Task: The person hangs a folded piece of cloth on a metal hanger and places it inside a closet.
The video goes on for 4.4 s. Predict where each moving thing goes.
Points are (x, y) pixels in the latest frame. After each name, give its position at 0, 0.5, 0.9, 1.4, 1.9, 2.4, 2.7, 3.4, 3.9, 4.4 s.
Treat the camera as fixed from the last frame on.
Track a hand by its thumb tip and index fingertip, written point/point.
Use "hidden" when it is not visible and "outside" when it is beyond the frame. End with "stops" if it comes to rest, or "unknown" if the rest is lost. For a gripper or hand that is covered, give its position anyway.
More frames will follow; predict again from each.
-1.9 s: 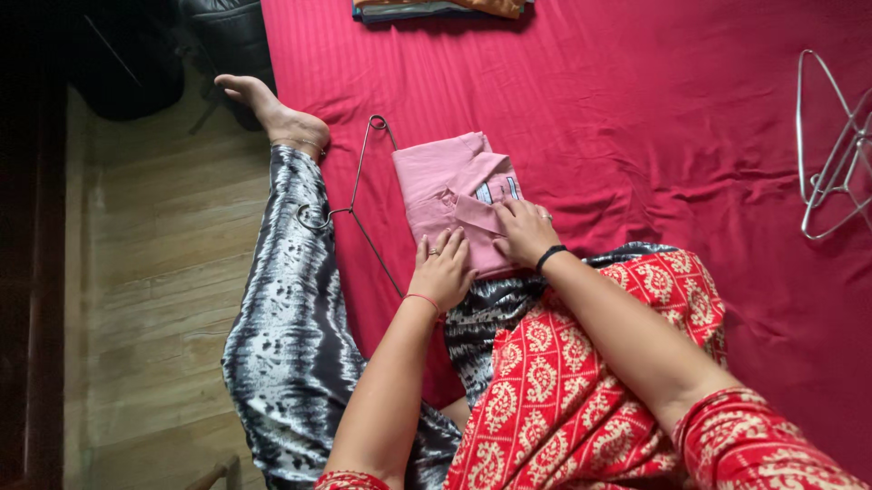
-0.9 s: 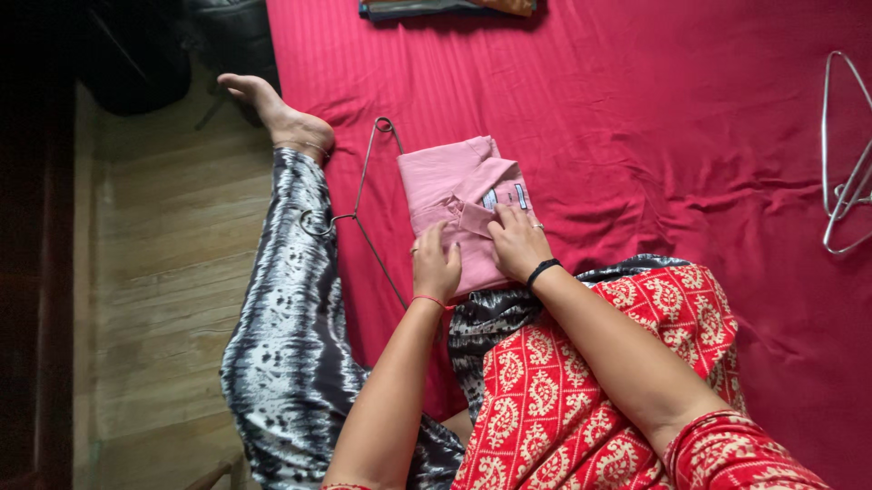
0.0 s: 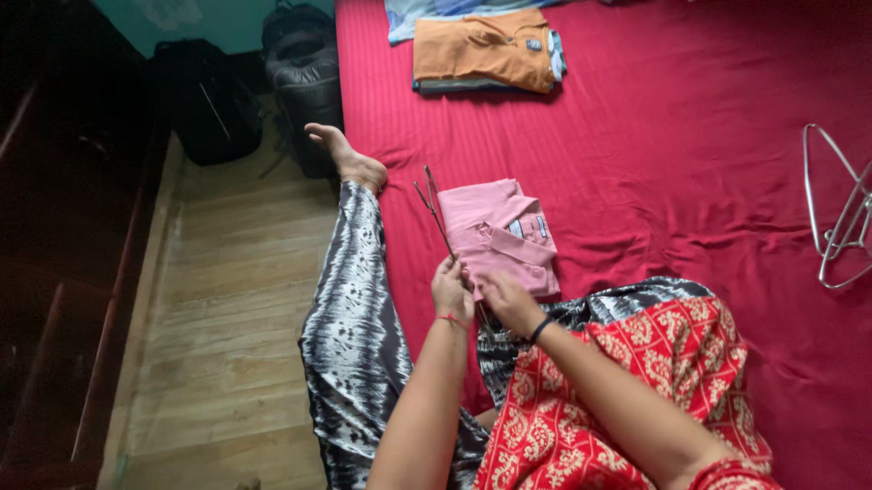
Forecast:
folded pink shirt: (496, 240) (506, 236) (475, 229) (507, 214) (503, 246) (505, 259) (527, 243) (547, 248) (529, 236) (535, 237)
dark metal wire hanger: (441, 229) (466, 205) (462, 165) (499, 104) (490, 138) (483, 148) (511, 128) (540, 125) (534, 152) (526, 155)
left hand: (457, 263)/(456, 255) (497, 263)/(491, 241) (517, 246)/(508, 195) (546, 222)/(557, 175) (567, 231)/(571, 212) (572, 233)/(572, 216) (501, 239)/(490, 185) (454, 217)/(445, 215) (442, 216)/(434, 218) (430, 231)/(430, 230)
right hand: (482, 289)/(480, 272) (508, 292)/(502, 289) (556, 237)/(548, 245) (668, 164)/(661, 185) (671, 178)/(661, 196) (657, 182)/(651, 203) (687, 174)/(680, 197) (689, 157)/(684, 153) (655, 164)/(658, 166) (654, 159)/(660, 166)

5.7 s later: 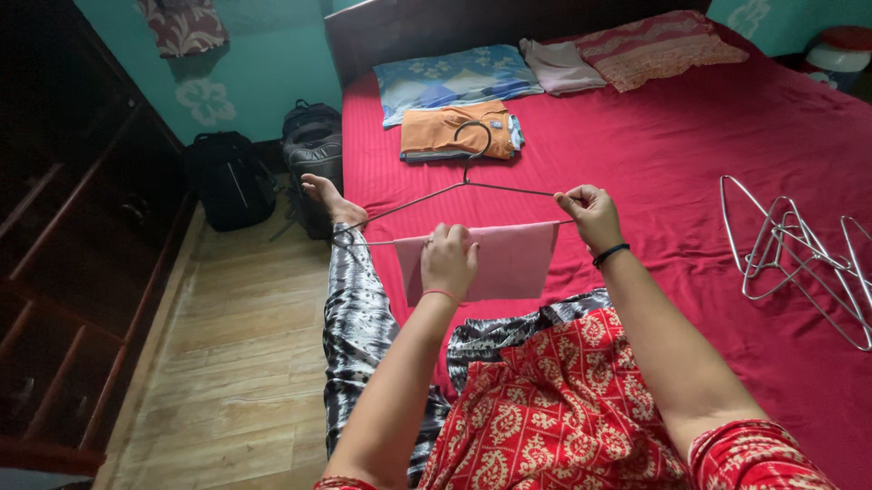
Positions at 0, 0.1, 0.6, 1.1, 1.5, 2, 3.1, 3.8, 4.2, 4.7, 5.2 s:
folded pink shirt: (477, 263) (477, 260) (469, 277) (461, 271) (463, 278) (474, 271) (504, 259) (500, 260) (479, 262) (473, 278) (466, 271)
dark metal wire hanger: (465, 189) (461, 190) (444, 212) (452, 200) (454, 203) (455, 196) (478, 184) (480, 186) (451, 189) (435, 209) (453, 197)
left hand: (476, 248)/(466, 233) (477, 244)/(465, 238) (457, 243)/(454, 247) (456, 249)/(452, 238) (463, 260)/(452, 246) (473, 257)/(461, 232) (418, 246)/(412, 243) (423, 242)/(420, 246) (491, 254)/(483, 216) (486, 261)/(467, 240) (467, 269)/(456, 232)
right hand: (556, 196)/(565, 204) (554, 195)/(562, 204) (537, 207)/(550, 211) (545, 199)/(554, 207) (545, 203)/(553, 209) (548, 197)/(554, 204) (573, 189)/(580, 194) (576, 187)/(582, 192) (550, 188)/(558, 193) (537, 198)/(548, 201) (553, 196)/(560, 202)

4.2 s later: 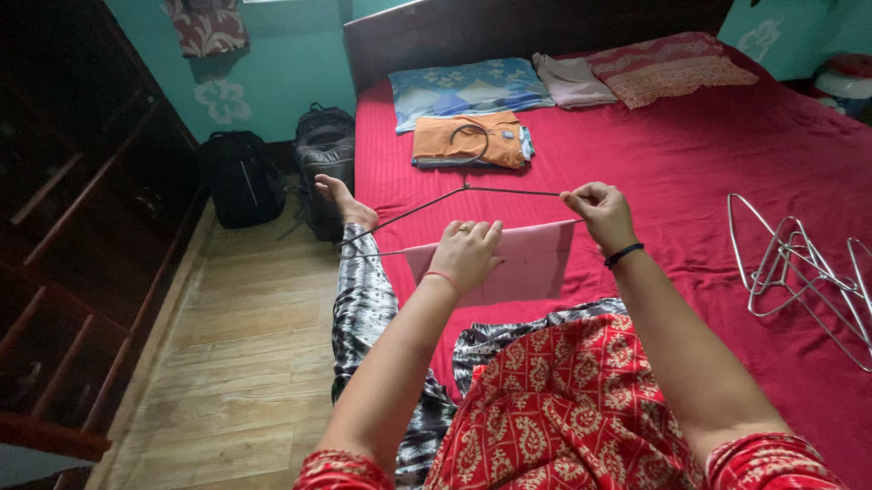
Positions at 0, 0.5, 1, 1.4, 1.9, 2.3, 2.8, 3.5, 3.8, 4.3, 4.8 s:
folded pink shirt: (490, 265) (484, 281) (477, 274) (487, 280) (498, 278) (493, 285) (472, 281) (426, 275) (434, 273) (440, 281) (441, 289)
dark metal wire hanger: (466, 193) (449, 212) (467, 201) (460, 207) (476, 210) (476, 212) (461, 198) (409, 198) (422, 192) (418, 198) (419, 206)
left hand: (502, 258)/(496, 221) (497, 265)/(479, 243) (479, 272)/(470, 235) (488, 270)/(475, 245) (435, 265)/(425, 260) (427, 272)/(420, 259) (431, 272)/(419, 256) (444, 253)/(403, 232) (450, 255)/(430, 232) (461, 263)/(462, 241) (464, 264)/(459, 251)
right hand: (563, 197)/(571, 202) (551, 205)/(561, 208) (566, 204)/(573, 210) (559, 209)/(565, 216) (571, 215)/(576, 221) (569, 217)/(576, 223) (552, 222)/(556, 229) (498, 230)/(503, 242) (511, 224)/(515, 235) (513, 221)/(519, 232) (515, 220)/(522, 231)

